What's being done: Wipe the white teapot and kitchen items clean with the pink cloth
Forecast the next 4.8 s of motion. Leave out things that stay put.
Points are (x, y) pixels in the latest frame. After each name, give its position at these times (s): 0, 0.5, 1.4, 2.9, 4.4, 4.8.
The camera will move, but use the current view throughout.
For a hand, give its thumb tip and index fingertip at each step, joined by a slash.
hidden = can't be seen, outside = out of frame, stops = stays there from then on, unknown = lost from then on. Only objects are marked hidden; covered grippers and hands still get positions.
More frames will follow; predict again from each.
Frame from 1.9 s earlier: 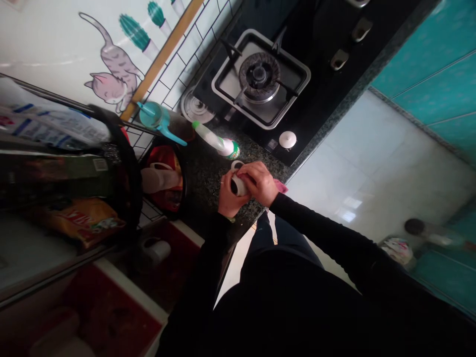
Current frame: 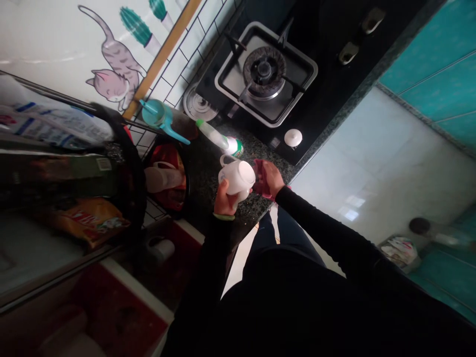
white teapot: (237, 177) (233, 180) (236, 182) (243, 179) (231, 185) (233, 185)
pink cloth: (260, 180) (260, 181) (251, 180) (259, 190) (257, 194) (246, 185)
left hand: (224, 177)/(234, 168) (215, 177)/(231, 170) (229, 176)/(239, 171) (226, 171)/(233, 167) (212, 164)/(219, 152) (216, 161)/(228, 151)

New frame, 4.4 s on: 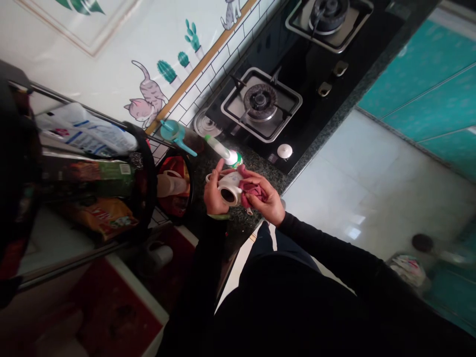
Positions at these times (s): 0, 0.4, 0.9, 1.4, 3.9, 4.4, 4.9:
white teapot: (231, 188) (233, 187) (236, 185) (241, 185) hidden (231, 174) (230, 180)
pink cloth: (251, 191) (243, 182) (259, 194) (264, 193) (259, 180) (257, 173) (247, 191)
right hand: (247, 191)/(243, 182) (236, 188)/(233, 184) (254, 186)/(256, 183) (253, 175)/(254, 173) (254, 177)/(258, 165) (241, 181)/(238, 166) (242, 202)/(236, 202)

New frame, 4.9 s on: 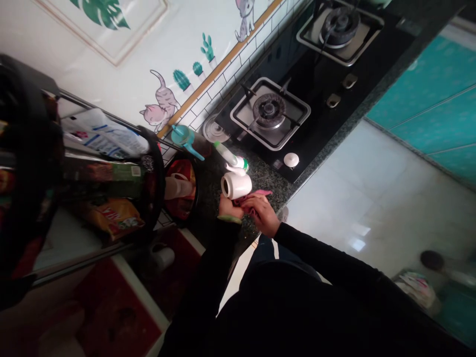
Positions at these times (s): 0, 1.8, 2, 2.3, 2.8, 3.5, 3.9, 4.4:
white teapot: (237, 185) hidden (231, 186) (242, 186) (234, 195) (226, 200) (226, 197) (218, 195)
pink cloth: (254, 198) (223, 197) (244, 201) (270, 194) (272, 203) (260, 213) (262, 205) (235, 203)
right hand: (248, 209)/(242, 209) (233, 215)/(214, 196) (250, 216)/(234, 199) (278, 177)/(266, 172) (279, 193)/(267, 178) (256, 210)/(253, 199) (271, 208)/(269, 202) (232, 211)/(231, 181)

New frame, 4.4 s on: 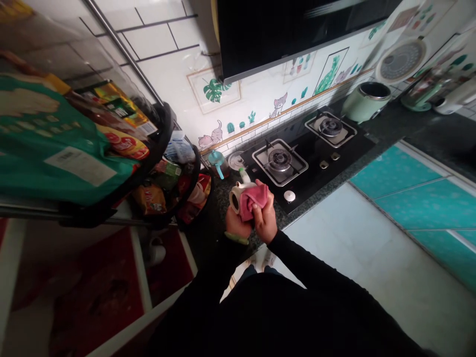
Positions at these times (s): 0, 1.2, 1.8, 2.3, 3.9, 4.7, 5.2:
white teapot: (239, 198) (241, 196) (240, 194) (239, 190) (249, 194) (246, 199) (257, 209)
pink cloth: (254, 200) (255, 189) (264, 189) (259, 212) (280, 201) (267, 214) (273, 200)
right hand: (252, 204)/(255, 188) (249, 199)/(243, 191) (263, 196)/(257, 187) (257, 215)/(249, 216) (278, 186)/(274, 184) (265, 207)/(263, 210) (272, 204)/(268, 204)

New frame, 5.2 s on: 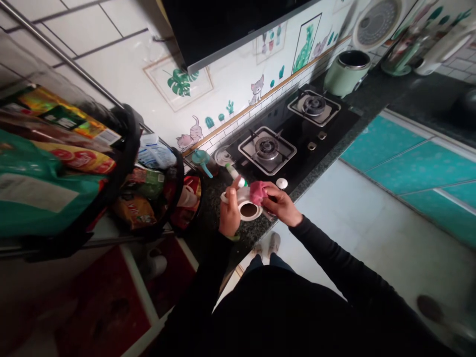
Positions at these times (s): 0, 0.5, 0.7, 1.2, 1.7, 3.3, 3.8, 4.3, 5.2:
white teapot: (247, 204) (250, 208) (247, 212) (221, 193) (216, 204) hidden (243, 200) (325, 193) outside
pink cloth: (259, 193) (259, 191) (248, 199) (261, 207) (257, 214) (271, 211) (254, 217) (254, 217) hidden
small white teapot lid: (282, 182) (282, 182) (282, 182) (282, 182) (282, 182) (282, 182) (277, 180) (286, 187) outside
left hand: (233, 189)/(240, 181) (237, 190)/(243, 178) (245, 195)/(246, 181) (197, 179)/(213, 175) (201, 195)/(211, 191) unknown
right hand: (259, 197)/(256, 198) (258, 196)/(257, 197) (249, 203)/(248, 206) (262, 197)/(257, 199) (256, 222)/(251, 212) (264, 196)/(264, 196) (271, 184)/(276, 172) (289, 179)/(283, 179) outside

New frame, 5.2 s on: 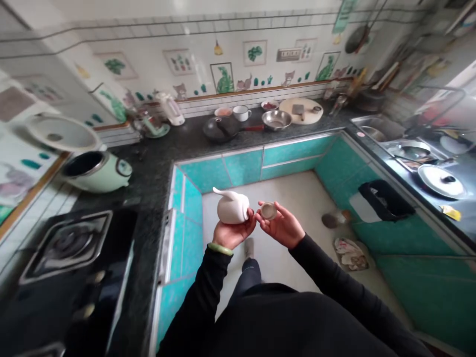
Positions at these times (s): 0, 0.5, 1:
white teapot: (233, 207) (328, 136) (354, 112)
small white teapot lid: (269, 211) (363, 150) (393, 122)
left hand: (237, 210)/(246, 203) (325, 130)/(330, 134) (352, 105)/(354, 108)
right hand: (272, 202)/(260, 203) (372, 139)/(366, 138) (405, 109)/(400, 111)

